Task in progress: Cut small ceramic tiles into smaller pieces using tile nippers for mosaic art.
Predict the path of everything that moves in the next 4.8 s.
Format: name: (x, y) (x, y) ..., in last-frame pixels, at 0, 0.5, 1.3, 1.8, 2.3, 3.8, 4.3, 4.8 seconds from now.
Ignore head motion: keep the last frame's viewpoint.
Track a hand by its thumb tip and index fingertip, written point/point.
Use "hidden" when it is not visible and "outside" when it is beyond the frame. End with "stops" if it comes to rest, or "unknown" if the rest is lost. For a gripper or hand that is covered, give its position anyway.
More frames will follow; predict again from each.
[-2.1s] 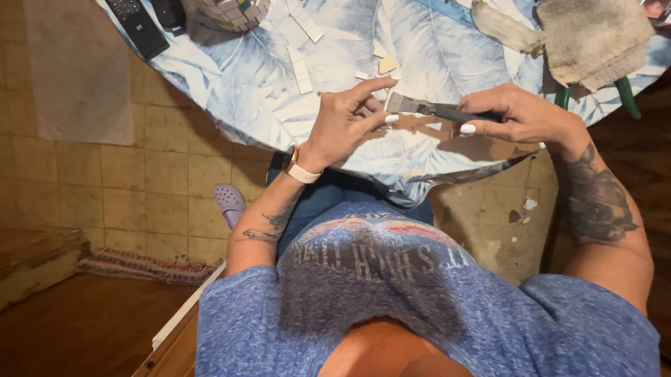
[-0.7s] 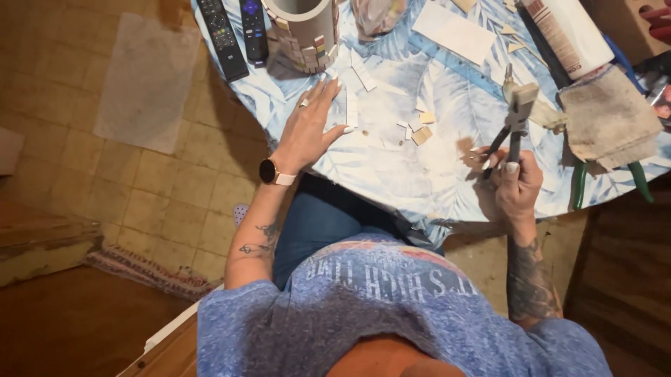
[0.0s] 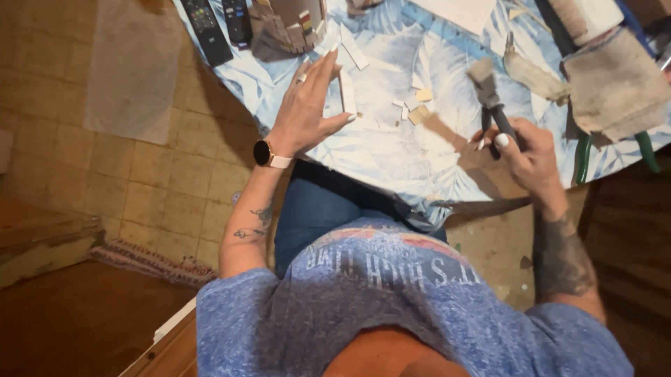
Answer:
black-handled tile nippers: (493, 108) (456, 130) (452, 133) (451, 134) (462, 128) (465, 122) (460, 130) (461, 131)
white ceramic tile strip: (347, 92) (400, 124) (407, 129) (408, 131) (417, 119) (416, 107) (415, 117) (418, 118)
left hand: (355, 114)/(335, 51) (402, 149)/(393, 86) (407, 153)/(403, 96) (408, 153)/(411, 98) (412, 141)/(416, 89) (410, 124)/(425, 87) (408, 130)/(425, 100) (409, 134)/(430, 102)
right hand: (498, 135)/(489, 138) (483, 152)/(463, 151) (479, 153)/(466, 150) (480, 158)/(477, 156) (485, 155)/(485, 152) (487, 147)/(476, 146) (484, 154)/(475, 148) (489, 156)/(478, 153)

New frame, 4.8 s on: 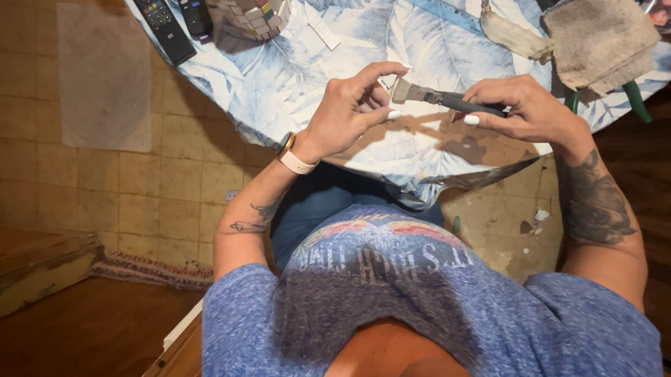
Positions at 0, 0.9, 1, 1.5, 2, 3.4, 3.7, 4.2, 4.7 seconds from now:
left hand: (387, 108)/(404, 71) (386, 109)/(404, 72) (386, 108)/(401, 72) (392, 106)/(396, 70) (387, 99)/(386, 59) (388, 97)/(397, 78) (389, 97)/(398, 77) (389, 99)/(399, 79) (389, 99)/(399, 83)
right hand: (473, 122)/(463, 120) (460, 123)/(454, 117) (461, 125)/(453, 87) (468, 124)/(451, 121) (473, 122)/(456, 119) (469, 123)/(457, 118) (470, 123)/(457, 119) (469, 125)/(460, 124) (471, 127)/(469, 125)

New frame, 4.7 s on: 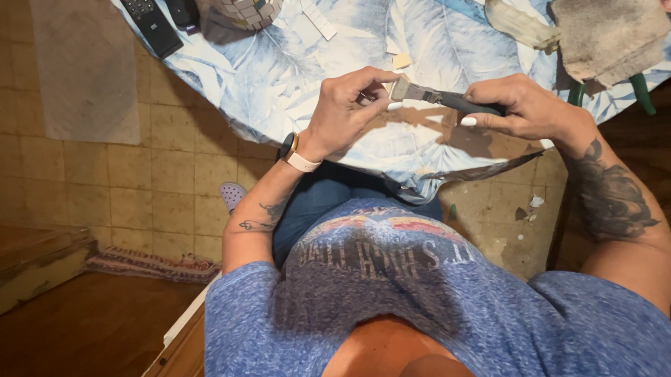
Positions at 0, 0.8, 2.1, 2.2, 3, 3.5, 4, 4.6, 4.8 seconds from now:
black-handled tile nippers: (443, 97) (452, 85) (472, 80) (474, 79) (458, 89) (453, 92) (455, 92) (452, 98) (451, 97)
white ceramic tile strip: (320, 22) (320, 22) hidden hidden (395, 94) (399, 107) (405, 97) (403, 104) (402, 102)
left hand: (387, 95)/(397, 78) (399, 109)/(394, 53) (349, 38)/outside (348, 31)/outside (415, 122)/(384, 67) (414, 129)/(398, 75) (398, 122)/(394, 72) (400, 124)/(401, 72) (400, 125)/(400, 72)
right hand: (472, 123)/(469, 120) (477, 113)/(477, 96) (482, 114)/(476, 108) (482, 112)/(472, 103) (484, 119)/(468, 112) (479, 117)/(463, 110) (485, 121)/(470, 111) (483, 124)/(466, 115) (482, 124)/(462, 116)

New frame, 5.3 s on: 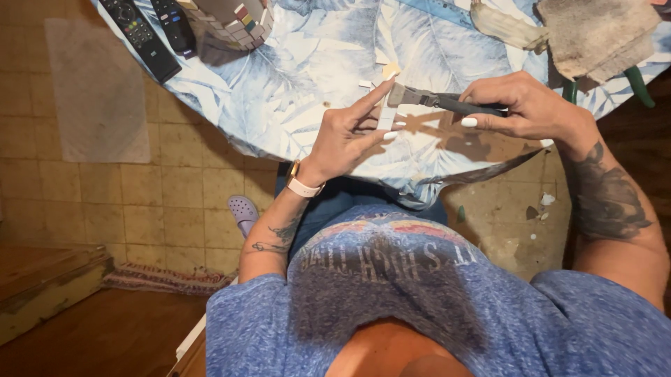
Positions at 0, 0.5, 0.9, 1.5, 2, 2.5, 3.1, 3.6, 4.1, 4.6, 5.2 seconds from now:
black-handled tile nippers: (440, 102) (440, 100) (460, 92) (519, 31) (522, 39) (481, 86) (478, 82) (473, 92) (471, 84) (443, 111) (437, 115)
white ceramic tile strip: (387, 110) (387, 107) (405, 98) (397, 98) (392, 93) (392, 105) (382, 109) (375, 113) (365, 108) (382, 117) (387, 120)
left hand: (390, 131)/(387, 83) (393, 126)/(390, 78) (391, 113)/(405, 78) (392, 121)/(393, 71) (390, 111)/(392, 102) (397, 127)/(387, 77) (386, 133)/(377, 88) (379, 132)/(371, 96) (372, 128)/(359, 82) (375, 135)/(383, 93) (380, 139)/(384, 90)
right hand: (471, 123)/(460, 119) (469, 124)/(455, 118) (488, 116)/(473, 111) outside (544, 18)/(540, 50) (483, 104)/(491, 108) (491, 118)/(476, 125) (477, 126)/(468, 126) (481, 117)/(473, 116) (469, 130)/(465, 127) (464, 133)/(469, 130)

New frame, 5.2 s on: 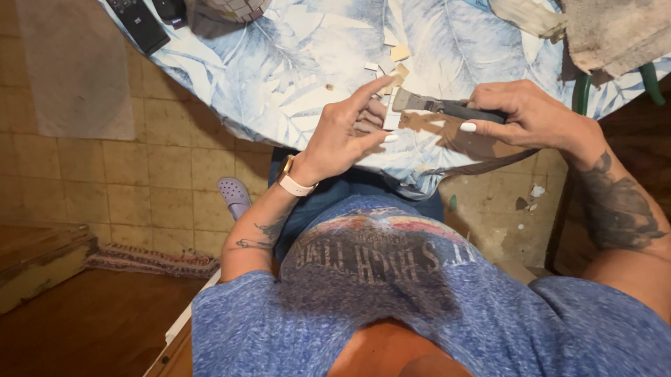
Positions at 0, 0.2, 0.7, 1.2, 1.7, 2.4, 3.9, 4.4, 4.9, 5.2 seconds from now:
left hand: (384, 131)/(393, 78) (389, 130)/(395, 84) (391, 129)/(396, 85) (389, 124)/(396, 81) (393, 122)/(392, 78) (387, 119)/(397, 84) (389, 109)/(394, 84) stops
right hand: (472, 128)/(476, 124) (472, 128)/(474, 125) (473, 128)/(473, 123) (470, 127)/(479, 120) (467, 126)/(461, 118) (465, 127)/(477, 121) (468, 129)/(461, 122) (469, 130)/(461, 123) (468, 134)/(473, 128) (466, 136)/(466, 124)

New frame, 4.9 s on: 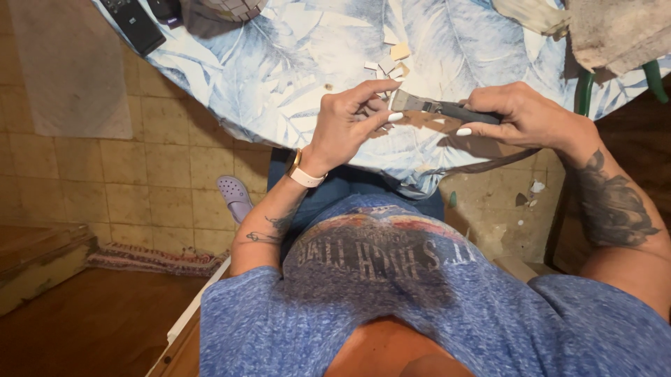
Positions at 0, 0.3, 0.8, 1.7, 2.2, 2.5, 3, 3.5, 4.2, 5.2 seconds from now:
black-handled tile nippers: (441, 108) (441, 108) (456, 98) outside hidden hidden hidden hidden hidden outside
left hand: (388, 107)/(397, 84) (389, 110)/(397, 85) (383, 105)/(395, 82) (367, 97)/(359, 70) (347, 90)/(336, 60) (331, 86)/(317, 57) (327, 100)/(319, 74) (336, 103)/(339, 84) (382, 160)/(389, 143) (493, 300)/(550, 297)
right hand: (469, 132)/(474, 125) (467, 133)/(467, 121) (482, 123)/(476, 107) outside unknown

